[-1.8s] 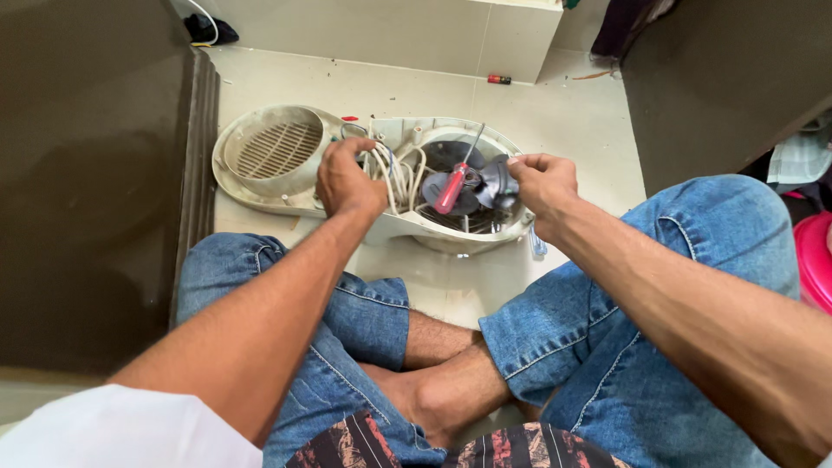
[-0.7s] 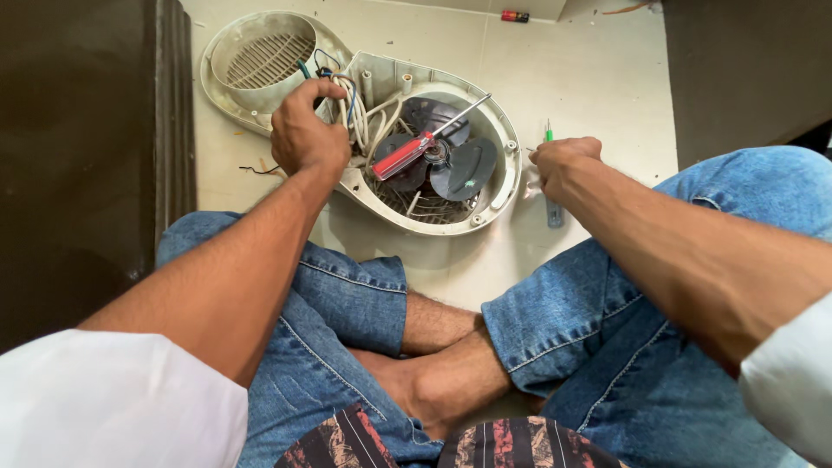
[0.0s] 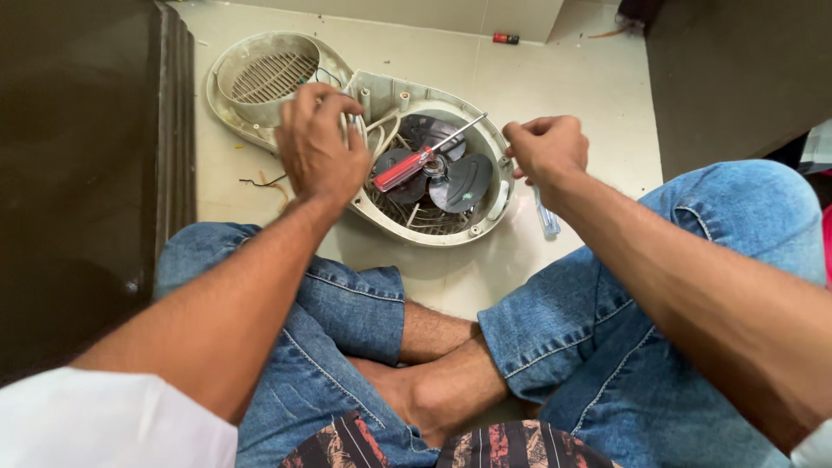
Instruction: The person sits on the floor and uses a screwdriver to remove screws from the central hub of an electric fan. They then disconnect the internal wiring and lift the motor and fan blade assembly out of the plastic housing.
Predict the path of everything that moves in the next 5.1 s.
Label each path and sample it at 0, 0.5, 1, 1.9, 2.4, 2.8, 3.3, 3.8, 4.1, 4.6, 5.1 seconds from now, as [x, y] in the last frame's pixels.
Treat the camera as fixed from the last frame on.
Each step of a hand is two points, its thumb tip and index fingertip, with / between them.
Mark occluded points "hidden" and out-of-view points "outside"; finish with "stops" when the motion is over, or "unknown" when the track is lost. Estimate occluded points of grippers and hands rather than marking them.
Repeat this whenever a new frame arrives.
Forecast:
red-handled screwdriver: [422, 159] [460, 131] [549, 147] [546, 210] stops
fan motor and blade assembly with wires: [434, 166] [434, 166] [466, 172] [448, 175] [451, 177] [459, 184] [462, 153] [467, 134] [466, 133] [461, 109] [450, 117]
left hand: [354, 129]/[356, 116] [453, 150]/[440, 152] [468, 151]/[459, 140] [448, 210]/[413, 150] [442, 184]/[419, 133] [451, 149]/[420, 122] [433, 79]/[421, 117] [419, 22]/[417, 77] [439, 12]/[431, 78] outside/[412, 26] [422, 33]/[410, 40]
right hand: [511, 133]/[513, 143] [481, 136]/[485, 156] [533, 145]/[557, 160] [526, 137]/[540, 151] [489, 161]/[490, 170] [516, 111]/[500, 144] [533, 140]/[528, 111] [499, 126]/[507, 92] [492, 120]/[505, 86] [498, 81]/[506, 59] [511, 65]/[510, 92]

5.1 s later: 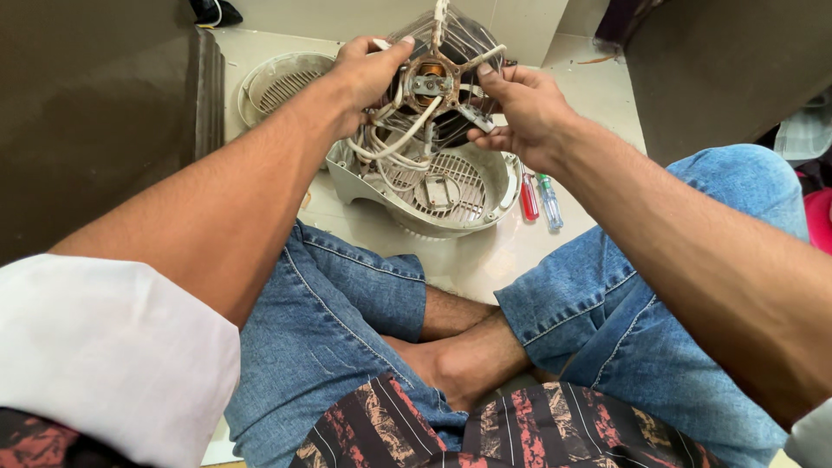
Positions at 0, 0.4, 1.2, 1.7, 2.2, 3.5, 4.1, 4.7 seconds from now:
fan motor and blade assembly with wires: [433, 82] [447, 103] [457, 116] [475, 76] [477, 82] [425, 97] [440, 84] [428, 91]
left hand: [408, 43]/[398, 52] [416, 68]/[419, 81] [416, 80]/[440, 62] [415, 50]/[427, 26] [379, 102]/[378, 101] [337, 43]/[373, 75] outside/[369, 39] [330, 13]/[366, 34]
right hand: [483, 66]/[484, 90] [494, 107]/[476, 123] [478, 115]/[472, 135] [492, 80]/[490, 91] [498, 90]/[489, 98] [441, 126]/[452, 88] [450, 114]/[464, 84] [440, 120]/[458, 93]

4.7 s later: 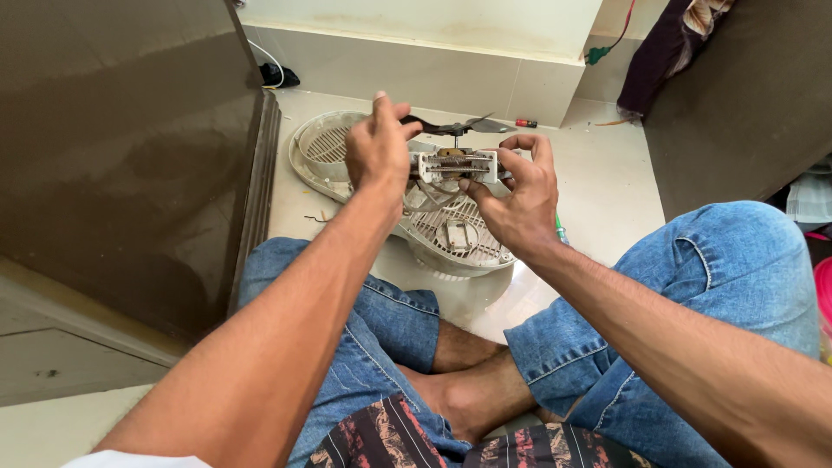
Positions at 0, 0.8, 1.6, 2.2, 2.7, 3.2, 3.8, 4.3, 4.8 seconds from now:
fan motor and blade assembly with wires: [455, 159] [470, 155] [481, 107] [472, 155] [463, 187] [461, 190] [467, 144] [454, 115] [444, 107]
left hand: [378, 97]/[405, 111] [437, 98]/[459, 131] [397, 150]/[412, 164] [398, 149]/[405, 161] [397, 157]/[407, 168] [392, 157]/[402, 169] [390, 131]/[398, 141] [389, 105]/[397, 120] [385, 125]/[399, 143]
right hand: [464, 183]/[481, 161] [468, 182]/[484, 159] [492, 119]/[501, 119] [501, 149]/[487, 165] [492, 182]/[472, 200] [490, 188]/[464, 208] [506, 133]/[487, 154] [497, 94]/[471, 113] [467, 91]/[469, 104]

